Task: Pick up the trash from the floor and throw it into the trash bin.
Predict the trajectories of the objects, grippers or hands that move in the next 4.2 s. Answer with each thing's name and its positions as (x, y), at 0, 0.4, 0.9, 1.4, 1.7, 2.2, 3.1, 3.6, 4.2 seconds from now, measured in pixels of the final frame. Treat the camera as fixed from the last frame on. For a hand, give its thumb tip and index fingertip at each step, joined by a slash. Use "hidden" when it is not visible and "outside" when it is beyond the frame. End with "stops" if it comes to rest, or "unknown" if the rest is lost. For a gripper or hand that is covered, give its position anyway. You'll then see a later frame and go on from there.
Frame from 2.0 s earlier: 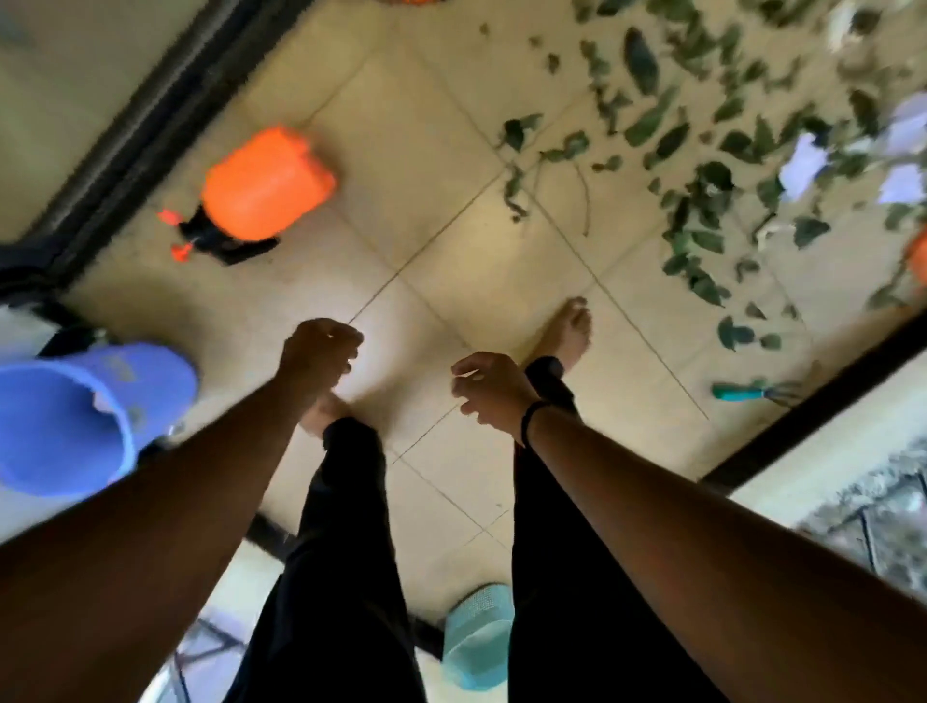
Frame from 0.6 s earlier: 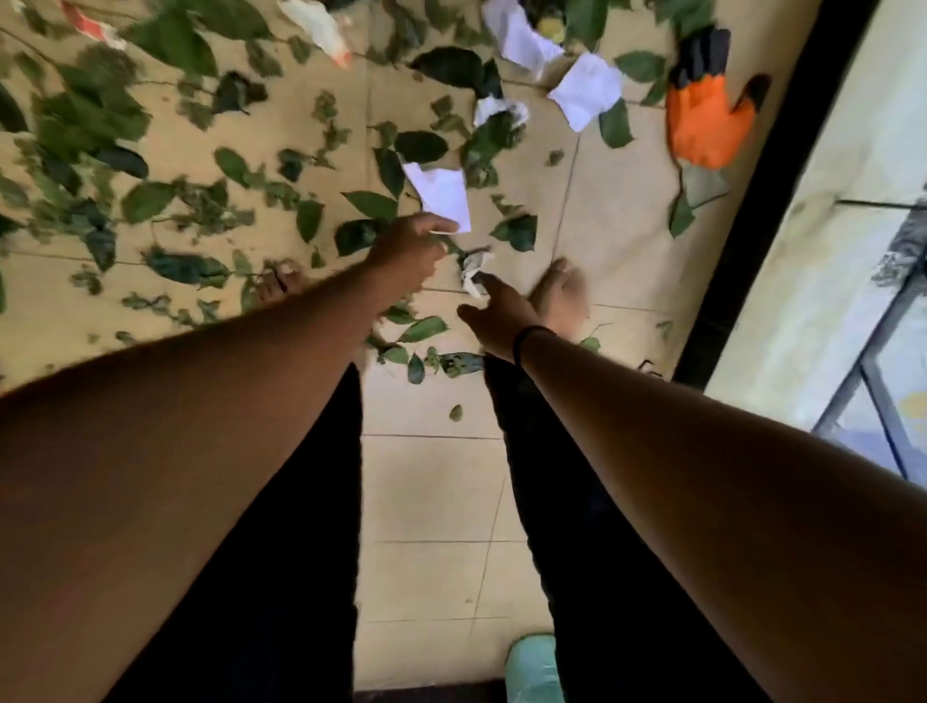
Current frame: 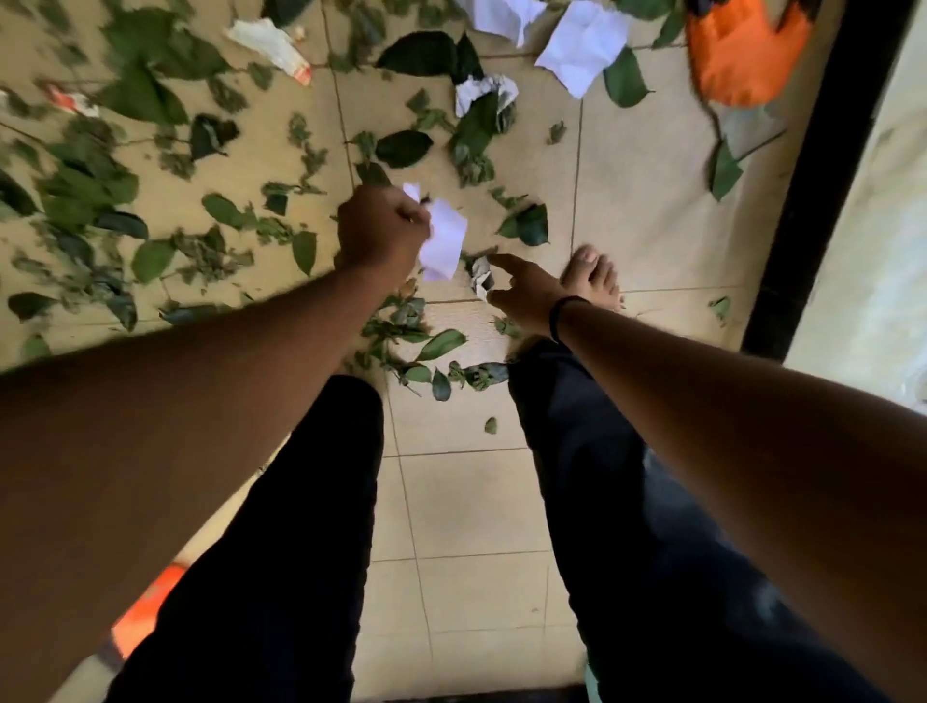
torn white paper piece: (440, 238) (450, 386) (441, 258) (470, 403) (451, 330) hidden hidden outside outside
large creased white paper: (504, 16) (504, 16) (504, 16) (504, 16) outside outside hidden hidden outside
left hand: (420, 227)/(421, 218) (450, 382)/(447, 355) (424, 234)/(444, 245) (475, 386)/(474, 385) (428, 298)/(435, 302) unknown
right hand: (497, 289)/(497, 254) (475, 275)/(487, 269) (568, 155)/(565, 159) (515, 68)/(507, 58) (471, 77)/(493, 54) unknown

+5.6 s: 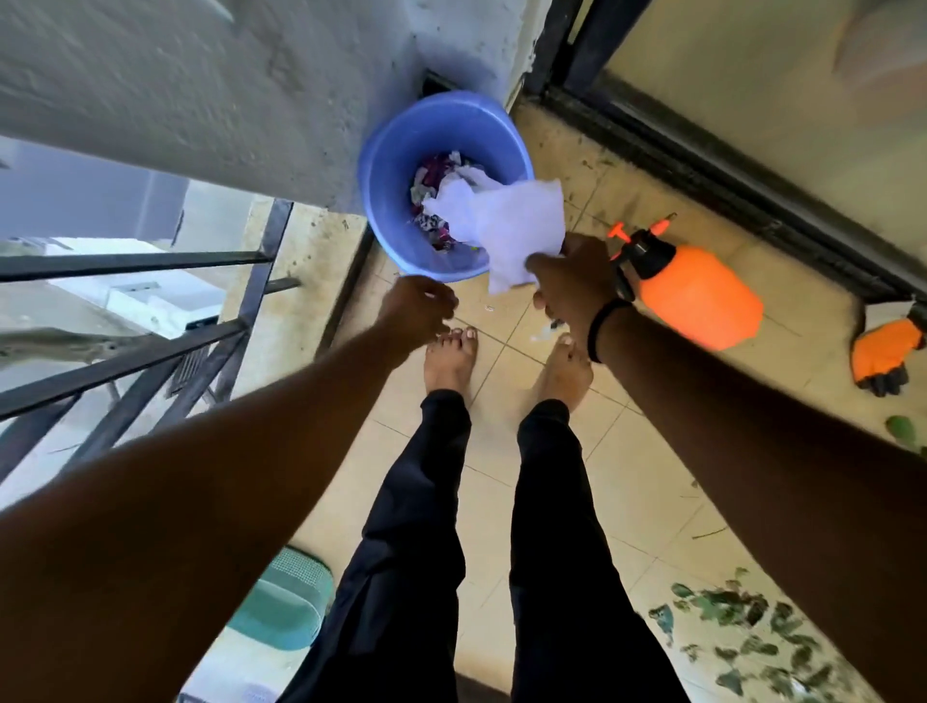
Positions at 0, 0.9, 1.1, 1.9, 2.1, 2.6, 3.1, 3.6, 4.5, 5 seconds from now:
large creased white paper: (519, 229) (450, 208) (450, 208) hidden hidden hidden hidden hidden hidden hidden
left hand: (449, 305)/(452, 312) (428, 322)/(441, 320) (431, 334)/(440, 328) unknown
right hand: (534, 267)/(525, 263) (485, 197)/(472, 203) (524, 158)/(480, 170) unknown

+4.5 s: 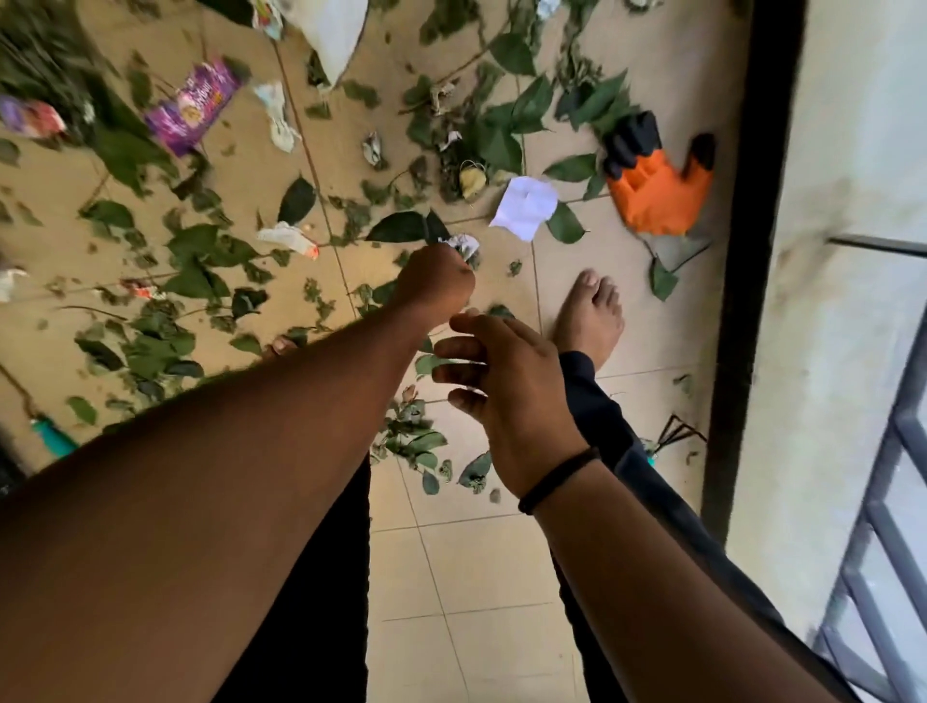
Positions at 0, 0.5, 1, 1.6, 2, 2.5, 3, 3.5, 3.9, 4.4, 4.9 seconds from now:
crumpled white printed paper: (462, 248) (450, 247) (439, 246) (463, 258) (449, 255) (440, 344) (428, 346) (432, 332) hidden hidden hidden
white and orange wrapper: (288, 239) (288, 239) (288, 239) (288, 239) (288, 239) (288, 239) (288, 239) (271, 231) (445, 309) (489, 300) (490, 289)
left hand: (459, 277)/(458, 278) (455, 270)/(459, 257) (426, 258)/(412, 265) (429, 261)/(439, 264) (426, 271)/(426, 270) (409, 376)/(412, 361) (313, 263)/(314, 237) (297, 249)/(293, 247) (439, 334)/(432, 317) (414, 285)/(421, 279) (418, 266)/(420, 250)
right hand: (467, 327)/(447, 329) (494, 293)/(473, 305) (453, 287)/(436, 301) (439, 297)/(420, 310) (446, 290)/(429, 304) (413, 315)/(424, 296) (420, 331)/(407, 314) (433, 319)/(400, 299) (445, 293)/(440, 308) (478, 286)/(477, 300) (473, 280)/(486, 312)

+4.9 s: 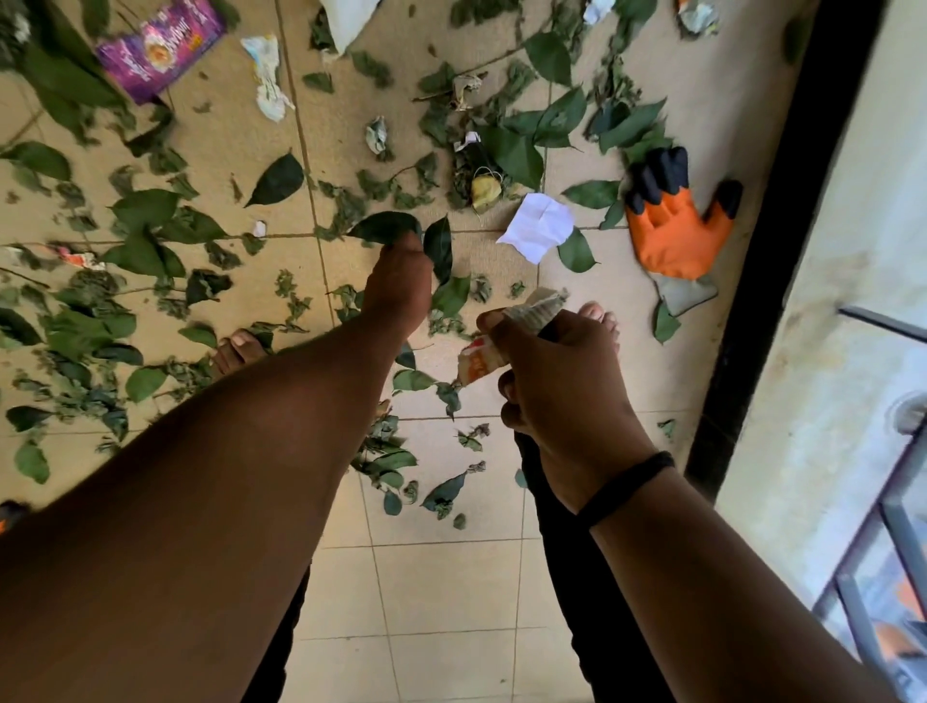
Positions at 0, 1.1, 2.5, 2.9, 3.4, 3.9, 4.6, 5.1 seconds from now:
white and orange wrapper: (510, 332) (481, 331) (517, 295) (551, 281) (604, 254) (598, 273) (593, 288) hidden
small grey-white paper wad: (377, 136) (377, 136) (377, 136) (377, 141) (554, 245) hidden hidden hidden
crumpled beige scrap: (465, 88) (465, 88) (465, 88) (465, 88) (465, 88) (465, 88) (427, 29) hidden
left hand: (410, 272)/(415, 254) (402, 314)/(388, 301) (358, 139)/(361, 99) (353, 128)/(359, 122) (539, 251)/(566, 228) (527, 162)/(535, 166) (438, 75)/(429, 49) unknown
right hand: (490, 318)/(500, 357) (464, 353)/(449, 355) (490, 308)/(465, 311) (525, 289)/(498, 303) (557, 268)/(539, 283) unknown

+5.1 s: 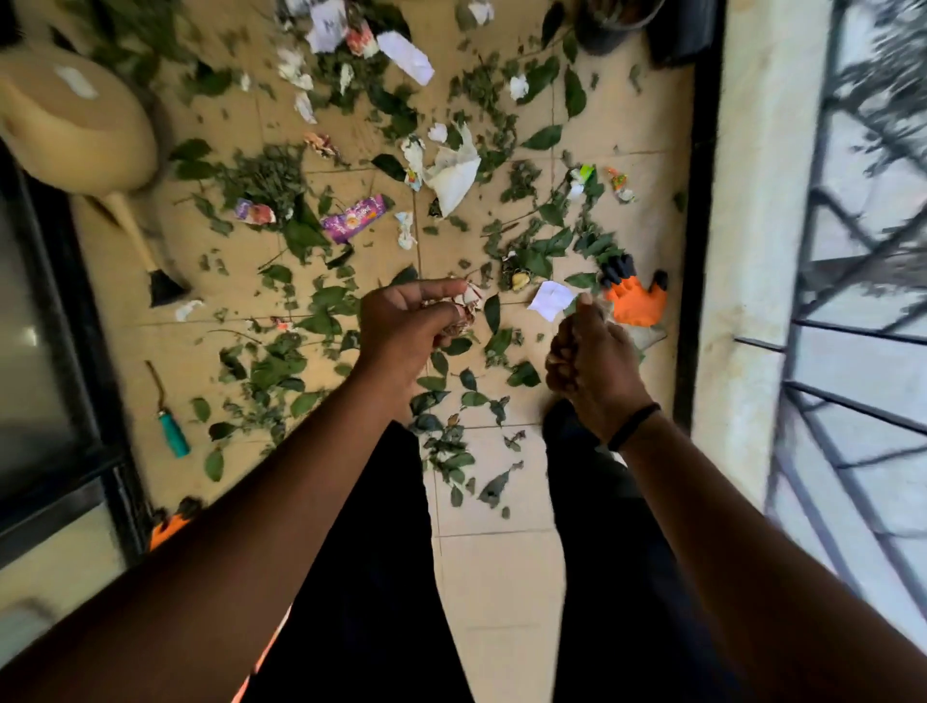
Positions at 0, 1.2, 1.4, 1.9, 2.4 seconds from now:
crumpled beige scrap: (468, 299) hidden hidden hidden outside

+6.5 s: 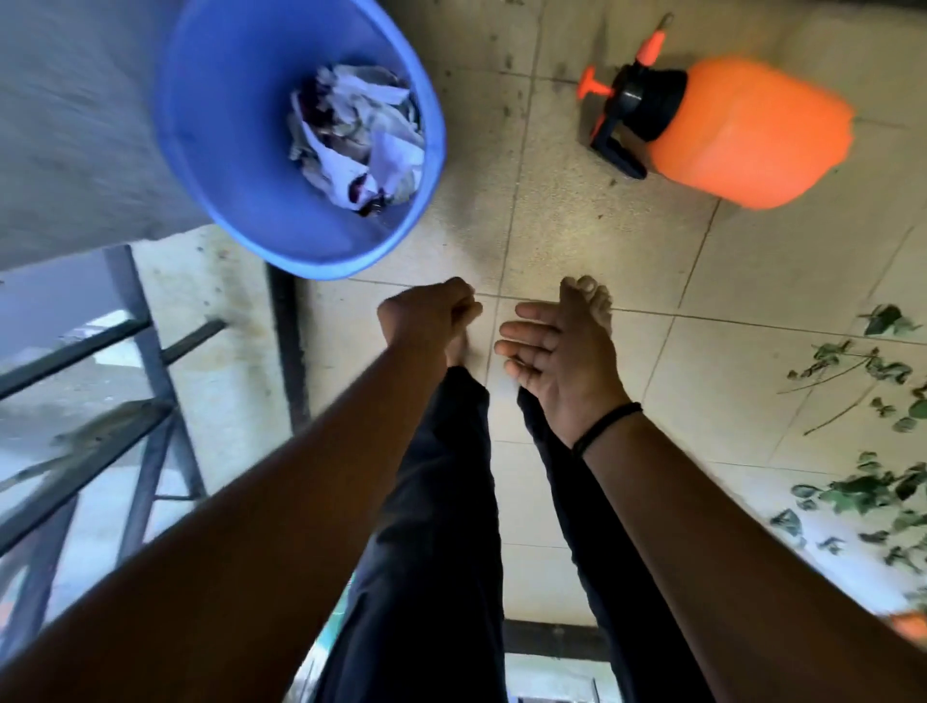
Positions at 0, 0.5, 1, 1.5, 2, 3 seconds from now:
left hand: (473, 292)/(469, 292) (228, 292)/(228, 284) unknown
right hand: (566, 279)/(511, 314) (700, 494)/(589, 523) unknown

